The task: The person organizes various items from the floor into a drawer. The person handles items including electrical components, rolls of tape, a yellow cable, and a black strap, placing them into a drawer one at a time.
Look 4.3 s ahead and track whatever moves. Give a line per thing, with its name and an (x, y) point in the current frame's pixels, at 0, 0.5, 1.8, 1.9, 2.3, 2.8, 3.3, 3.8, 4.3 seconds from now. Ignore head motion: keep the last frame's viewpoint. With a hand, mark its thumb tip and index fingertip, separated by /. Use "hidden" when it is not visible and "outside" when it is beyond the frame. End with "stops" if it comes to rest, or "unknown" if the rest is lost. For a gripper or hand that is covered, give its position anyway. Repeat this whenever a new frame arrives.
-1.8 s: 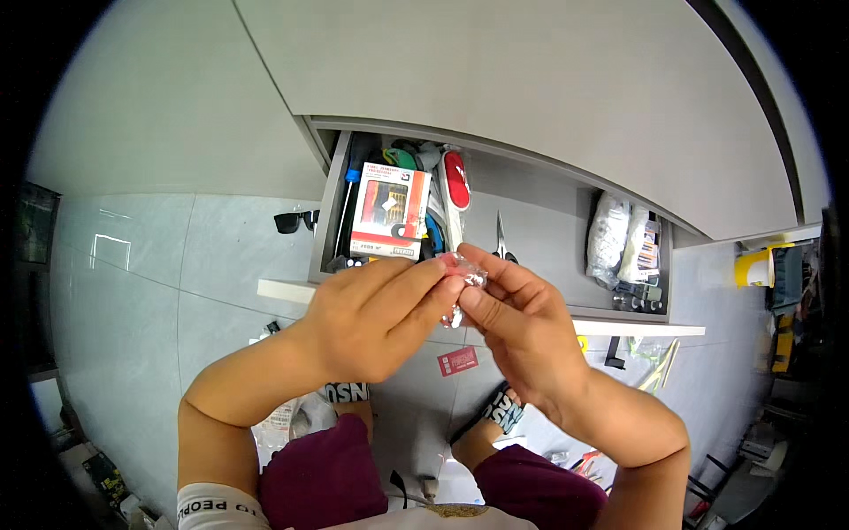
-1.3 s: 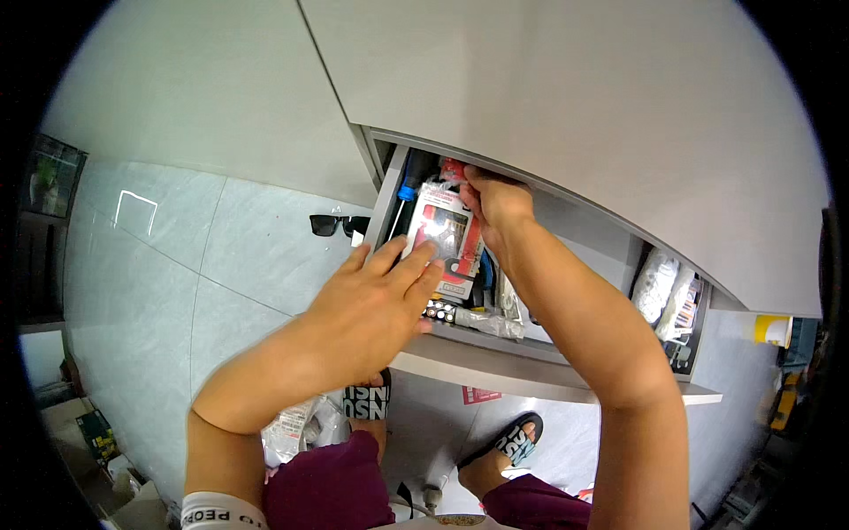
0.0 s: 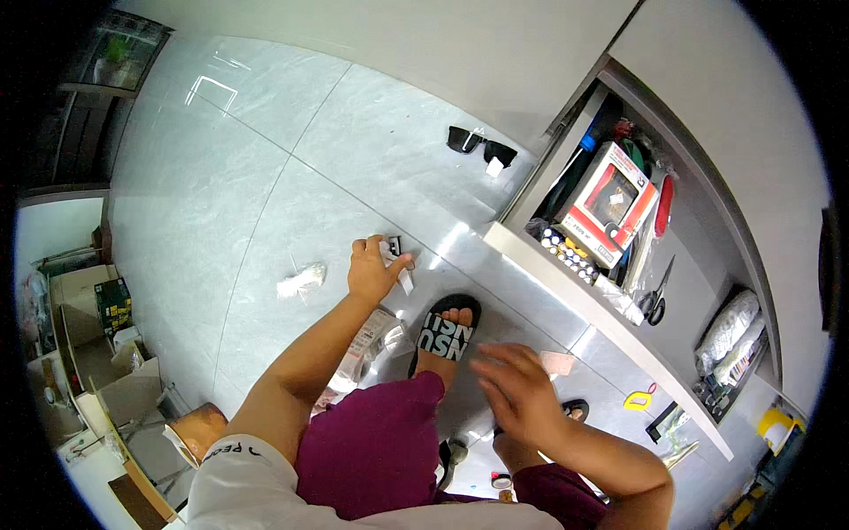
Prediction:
black meter module with red and black wires: (393, 246) (399, 242) (418, 266) (415, 263) (390, 230) (375, 218) (373, 229) (393, 268) (653, 260)
left hand: (406, 256)/(383, 240) (386, 241)/(396, 238) (394, 243)/(429, 238) (387, 242)/(429, 237) (370, 223)/(397, 209) (359, 212)/(381, 198) (354, 222)/(384, 202) (354, 275)/(423, 187) (668, 264)/(671, 234)
right hand: (487, 386)/(479, 363) (434, 335)/(437, 309) (422, 319)/(421, 316) (424, 316)/(422, 316) (433, 333)/(435, 323) (450, 325)/(434, 310) (445, 335)/(436, 308) (482, 407)/(468, 345) (715, 282)/(694, 269)

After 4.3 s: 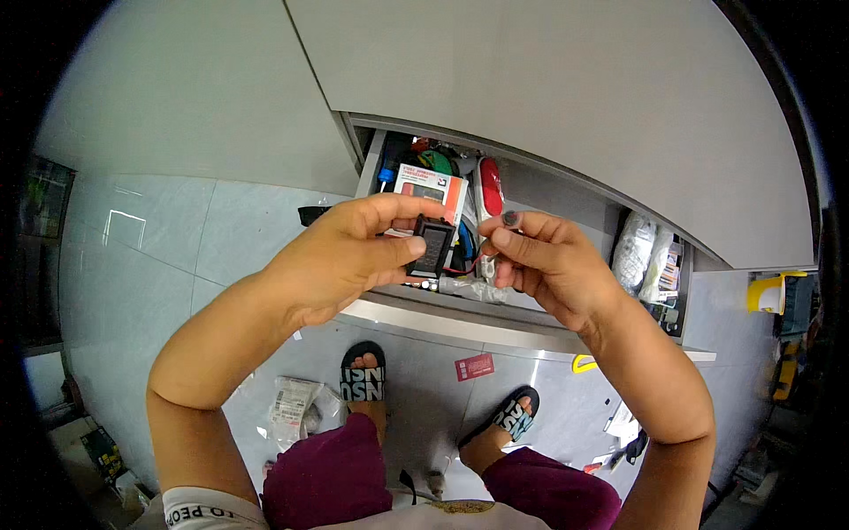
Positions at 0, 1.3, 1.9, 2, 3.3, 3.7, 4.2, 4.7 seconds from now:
white plastic pouch with barcode label: (291, 404) (291, 404) (291, 404) (291, 404) (294, 397) (296, 362) (307, 353) (308, 345)
left hand: (425, 245)/(441, 216) (389, 235)/(392, 211) (316, 265)/(318, 261) (321, 270)/(323, 266) (288, 408)/(289, 392) (289, 346)/(305, 351) (305, 359)/(299, 358) (309, 348)/(307, 351)
right hand: (500, 231)/(482, 231) (427, 143)/(436, 132) (453, 191)/(449, 177) (456, 202)/(450, 184) (336, 398)/(327, 380) (317, 380)/(326, 350) (339, 343)/(347, 345) (340, 331)/(345, 334)

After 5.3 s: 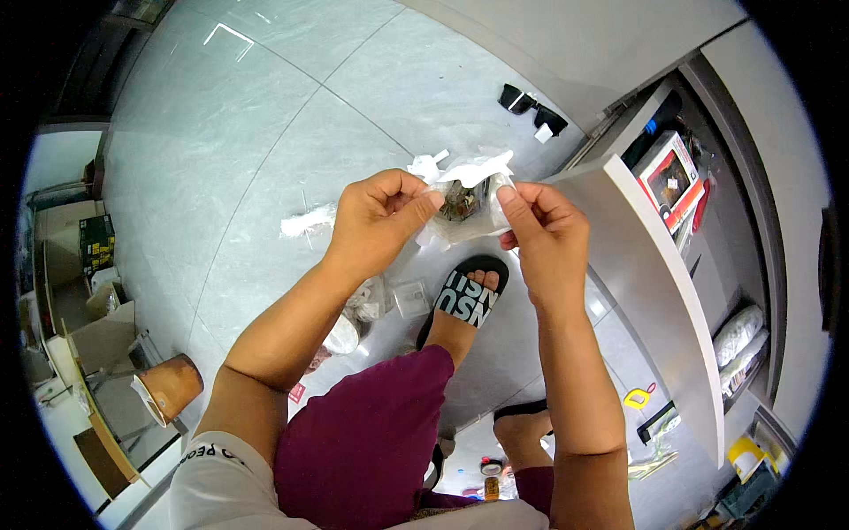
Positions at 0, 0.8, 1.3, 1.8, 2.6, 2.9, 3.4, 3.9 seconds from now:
white plastic pouch with barcode label: (467, 199) (424, 196) (446, 248) (456, 226) (475, 242) (480, 240) (481, 232) (477, 246)
left hand: (437, 200)/(431, 201) (415, 241)/(408, 240) (437, 270)/(451, 215) (423, 224)/(438, 225) (453, 245)/(456, 211) (455, 252)/(461, 223) (449, 246)/(460, 217) (451, 259)/(468, 245)
right hand: (503, 188)/(499, 193) (500, 182)/(493, 182) (462, 246)/(460, 235) (482, 258)/(478, 244) (494, 261)/(501, 240) (510, 239)/(515, 234) (509, 230)/(512, 228) (492, 272)/(494, 241)

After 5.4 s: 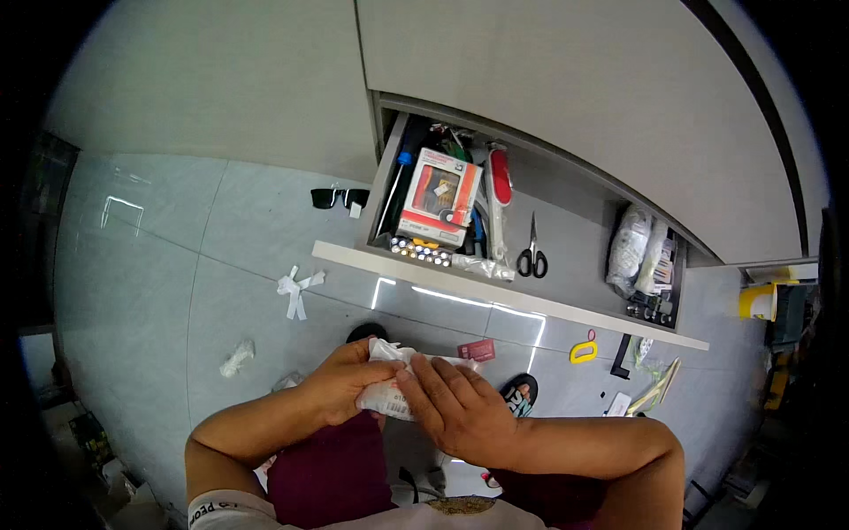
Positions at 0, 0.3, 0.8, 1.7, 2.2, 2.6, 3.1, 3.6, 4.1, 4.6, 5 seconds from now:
white plastic pouch with barcode label: (395, 380) (515, 274) (495, 262) (527, 268) (484, 234) (483, 233) (486, 232) (492, 226) stops
small clear plastic box: (330, 383) (330, 383) (330, 383) (330, 383) (330, 383) (330, 383) (330, 383) (330, 383) (329, 384) (334, 357) (338, 357)
clear bag with white round parts: (288, 386) (288, 386) (288, 386) (288, 386) (288, 386) (288, 386) (288, 386) (288, 386) (288, 386) (288, 386) (301, 407)
left hand: (397, 361)/(401, 353) (482, 261)/(493, 274) (367, 211)/(370, 210) (384, 235)/(383, 222) (389, 238)/(386, 222) (388, 239)/(385, 224) (386, 238)/(382, 225) (262, 260)/(272, 258) (272, 374)/(268, 371) (275, 373)/(261, 364) (287, 398)/(284, 385)
right hand: (423, 409)/(408, 372) (555, 297)/(553, 245) (515, 273)/(502, 250) (549, 273)/(535, 256) (484, 233)/(495, 226) (489, 234)/(521, 210) (486, 223)/(501, 199) (541, 221)/(542, 204) (339, 382)/(329, 370) (333, 374)/(332, 336) (335, 377)/(343, 337)

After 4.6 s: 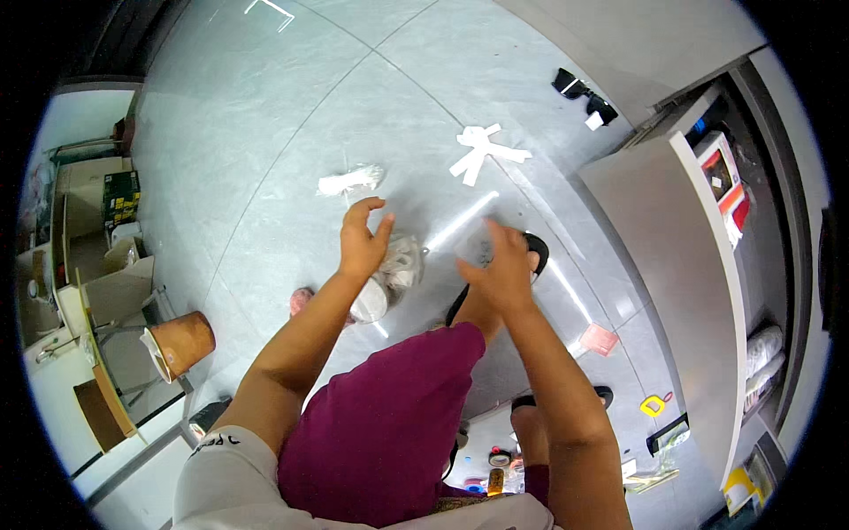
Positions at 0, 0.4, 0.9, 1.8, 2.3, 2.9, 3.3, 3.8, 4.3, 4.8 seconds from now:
small clear plastic box: (478, 248) (485, 252) (553, 303) (770, 290) (757, 292) (748, 260) (740, 241) (745, 243) (730, 293) (688, 324)
clear bag with white round parts: (386, 278) (393, 275) (488, 199) (753, 229) (754, 261) (755, 256) (757, 238) stops
left hand: (393, 221)/(381, 202) (380, 255)/(386, 239) (401, 170)/(410, 146) (736, 169)/(733, 170) (739, 250)/(735, 230) (731, 252)/(755, 234) (727, 232)/(748, 214) (728, 228)/(750, 200) (726, 276)/(737, 236) (725, 330)/(732, 287)
right hand: (464, 264)/(491, 224) (469, 271)/(506, 234) (530, 331)/(575, 275) (778, 289)/(752, 277) (757, 284)/(750, 282) (750, 261)/(741, 253) (738, 248)/(732, 252) (738, 250)/(743, 249) (726, 318)/(738, 278) (696, 335)/(689, 321)

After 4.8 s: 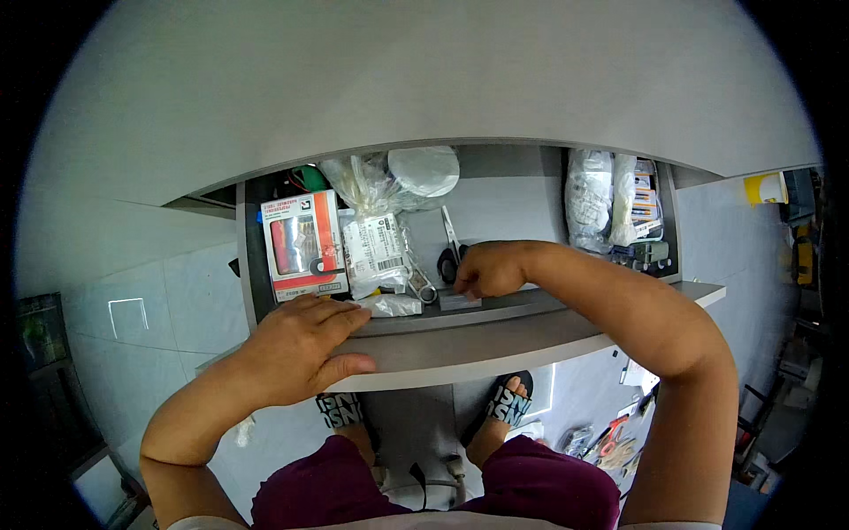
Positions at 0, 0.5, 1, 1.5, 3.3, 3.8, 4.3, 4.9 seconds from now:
small clear plastic box: (459, 299) (472, 311) hidden hidden hidden hidden hidden hidden
white cord bundle in clear wrapper: (244, 429) (244, 429) (244, 429) (244, 429) (326, 329) (348, 315) (603, 389) (650, 496)
white plug adapter: hidden hidden hidden hidden (578, 419) (580, 435) (600, 458) (531, 501)
left hand: (371, 371)/(363, 313) (404, 429)/(414, 383) (387, 468)/(395, 453) (331, 491)/(327, 481) (331, 350)/(317, 343) (355, 318)/(343, 309) (575, 392)/(570, 374) (652, 491)/(641, 482)
right hand: (471, 300)/(460, 293) (509, 285)/(495, 259) (558, 447)/(556, 438) (490, 482)/(486, 466) (571, 436)/(577, 414) (573, 443)/(577, 430) (612, 461)/(607, 444) (530, 503)/(528, 499)

